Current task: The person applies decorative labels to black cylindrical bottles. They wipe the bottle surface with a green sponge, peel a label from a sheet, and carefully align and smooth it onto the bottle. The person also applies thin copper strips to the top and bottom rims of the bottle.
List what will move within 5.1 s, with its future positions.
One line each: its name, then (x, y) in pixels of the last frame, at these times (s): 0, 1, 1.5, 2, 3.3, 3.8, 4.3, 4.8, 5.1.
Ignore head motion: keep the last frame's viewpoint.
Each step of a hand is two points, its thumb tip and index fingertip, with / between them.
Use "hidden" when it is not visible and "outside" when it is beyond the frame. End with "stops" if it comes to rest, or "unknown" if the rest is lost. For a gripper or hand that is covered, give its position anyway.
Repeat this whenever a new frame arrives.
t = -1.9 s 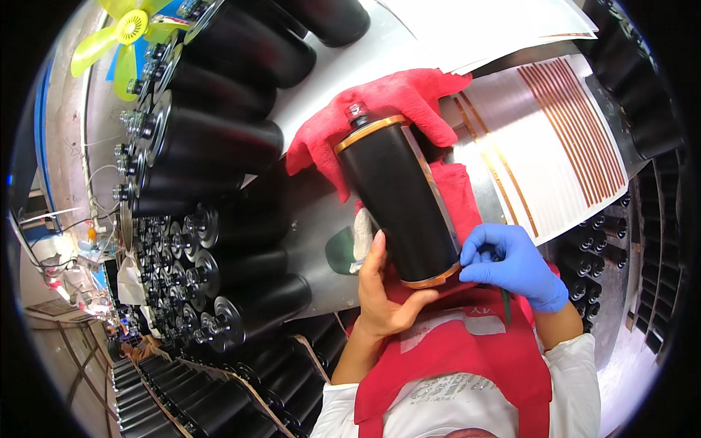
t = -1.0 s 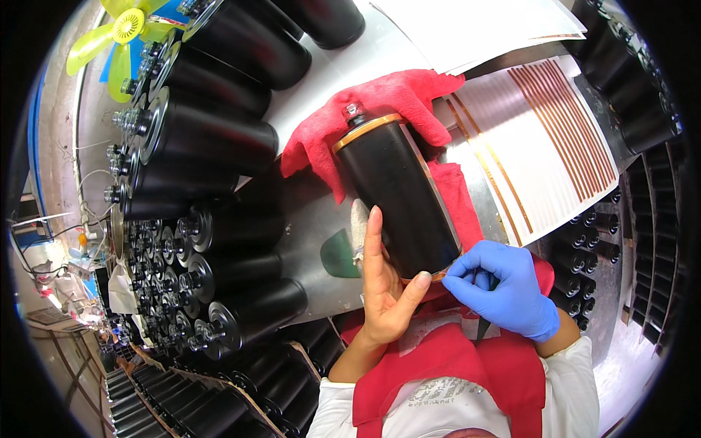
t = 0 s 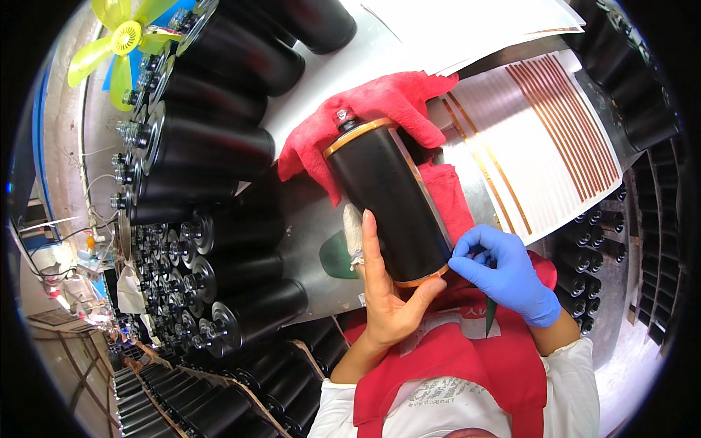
flat green scraper pad: (491, 307) (491, 304) (490, 304) (490, 303) (494, 296) (511, 248) (463, 294) (484, 259) (467, 284)
thin copper strip: (425, 279) (428, 276) (428, 275) (430, 274) (429, 275) (429, 278) (438, 272) (421, 282) (419, 284)
left hand: (437, 273)/(358, 212) (428, 272)/(354, 209) (423, 272)/(357, 208) (427, 272)/(352, 209) (426, 279)/(354, 209) (435, 273)/(359, 208) (446, 259)/(408, 206) (412, 275)/(348, 223) (404, 273)/(338, 235)
right hand: (455, 263)/(457, 259) (454, 263)/(457, 258) (454, 260)/(456, 258) (453, 260)/(456, 258) (456, 250)/(460, 248) (513, 231)/(510, 204) (465, 294)/(470, 265) (483, 254)/(490, 228) (465, 281)/(470, 253)

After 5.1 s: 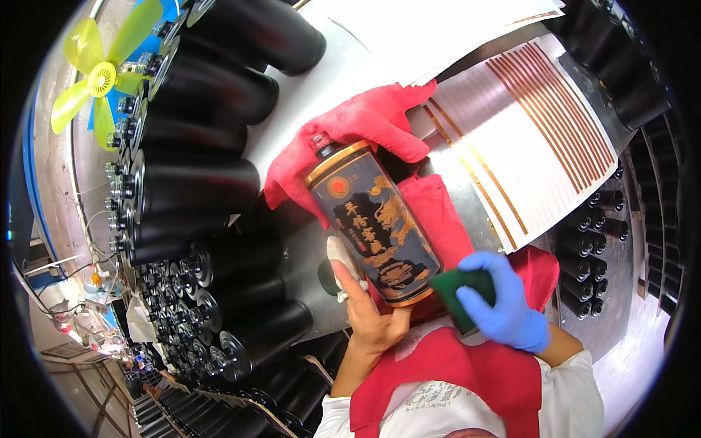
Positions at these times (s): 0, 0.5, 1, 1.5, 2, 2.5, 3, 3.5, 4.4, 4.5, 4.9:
flat green scraper pad: (462, 296) (474, 286) (481, 298) (464, 301) (453, 301) (459, 299) (470, 296) (473, 295) (460, 313) (461, 311) (453, 311)
left hand: (401, 287)/(328, 261) (416, 286)/(343, 249) (418, 288)/(349, 252) (406, 287)/(349, 244) (410, 284)/(353, 241) (420, 289)/(368, 247) (403, 291)/(358, 243) (394, 291)/(364, 245) (410, 286)/(368, 239) (409, 283)/(369, 236) (397, 281)/(358, 236)
right hand: (461, 292)/(464, 264) (477, 282)/(480, 251) (447, 279)/(445, 245) (425, 288)/(429, 240) (418, 280)/(426, 241) (420, 275)/(426, 245) (426, 279)/(428, 243) (430, 270)/(430, 240) (420, 283)/(432, 238) (423, 281)/(435, 238) (417, 281)/(433, 242)

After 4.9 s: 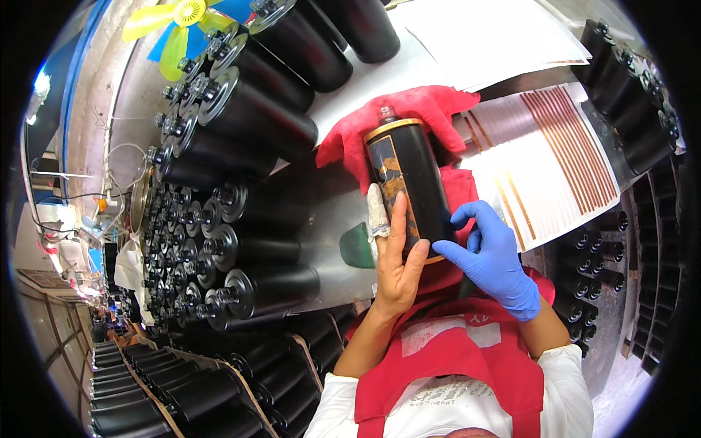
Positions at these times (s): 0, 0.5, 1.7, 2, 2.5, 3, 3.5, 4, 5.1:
black bottle with decorative label: (410, 191) (416, 189) (424, 181) (424, 183) (418, 187) (413, 190) stops
flat green scraper pad: (468, 285) (489, 277) hidden hidden (500, 282) (492, 287) (493, 287) (484, 290) (480, 290)
thin copper strip: (434, 260) (435, 258) (447, 239) (445, 243) (437, 255) (437, 257) (422, 263) (431, 260) (430, 263)
left hand: (423, 247)/(398, 198) (413, 251)/(390, 203) (441, 252)/(393, 199) (439, 253)/(387, 203) (424, 277)/(375, 226) (419, 262)/(379, 213) (424, 266)/(385, 228) (418, 259)/(379, 213) (424, 259)/(377, 200)
right hand: (441, 250)/(459, 220) (462, 232)/(466, 220) (481, 215)/(477, 198) (482, 217)/(479, 203) (473, 236)/(469, 222) (466, 243)/(462, 228) (466, 239)/(459, 225) (458, 244)/(455, 225) (448, 256)/(455, 222)

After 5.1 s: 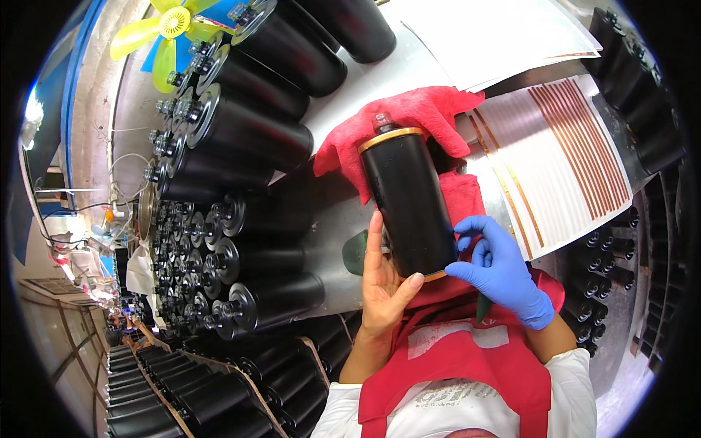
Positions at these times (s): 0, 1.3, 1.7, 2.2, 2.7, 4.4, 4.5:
black bottle with decorative label: (409, 203) (415, 201) (416, 199) (412, 201) (423, 199) (411, 203) (411, 203)
flat green scraper pad: (483, 304) (458, 320) (464, 321) (463, 322) (473, 316) (493, 310) (493, 309)
left hand: (424, 274)/(376, 212) (446, 275)/(410, 223) (434, 272)/(409, 220) (421, 276)/(390, 218) (433, 268)/(380, 230) (445, 280)/(379, 228) (441, 278)/(378, 228)
right hand: (450, 270)/(459, 233) (445, 268)/(463, 225) (452, 267)/(465, 232) (453, 271)/(466, 234) (461, 266)/(478, 228) (463, 265)/(461, 244) (464, 264)/(461, 244)

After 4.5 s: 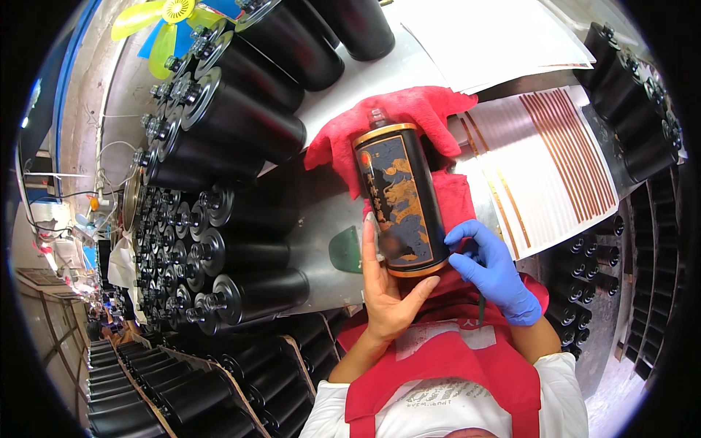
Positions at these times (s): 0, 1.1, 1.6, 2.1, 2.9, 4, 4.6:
black bottle with decorative label: (401, 199) (413, 196) (412, 197) (413, 197) (418, 197) (411, 198) (398, 203)
flat green scraper pad: (481, 307) (474, 310) (469, 310) (470, 309) (471, 307) (485, 282) (463, 303)
thin copper strip: (418, 273) (427, 270) (427, 271) (428, 271) (435, 271) (428, 272) (407, 278)
left hand: (429, 275)/(367, 223) (431, 268)/(387, 226) (424, 277)/(385, 218) (414, 276)/(384, 219) (376, 269)/(372, 240) (406, 276)/(394, 259) (388, 284)/(374, 280)
right hand: (452, 261)/(449, 241) (454, 268)/(457, 242) (452, 267)/(454, 242) (453, 267)/(456, 243) (455, 267)/(456, 243) (451, 244)/(456, 220) (429, 267)/(428, 237)

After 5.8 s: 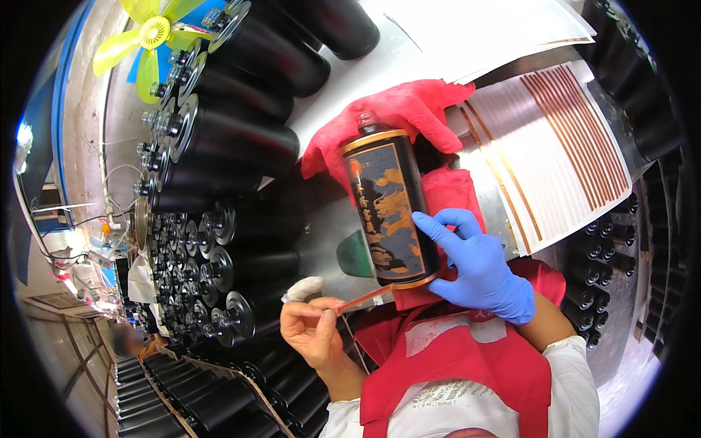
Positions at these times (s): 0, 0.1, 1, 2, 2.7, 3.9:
black bottle with decorative label: (391, 208) (386, 211) (379, 213) (380, 212) (389, 208) (431, 197)
flat green scraper pad: (495, 252) (497, 247) (492, 244) hidden (447, 323) hidden
thin copper strip: (383, 290) (373, 289) (353, 305) (343, 299) (353, 283) (414, 281)
left hand: (331, 311)/(314, 312) (321, 311)/(303, 311) (274, 318)/(248, 305) (280, 305)/(254, 293) (307, 276)/(288, 261) (372, 282)/(358, 260)
right hand: (432, 275)/(416, 218) (430, 278)/(410, 222) (419, 286)/(392, 232) (412, 292)/(406, 217) (416, 287)/(428, 201) (449, 271)/(465, 205)

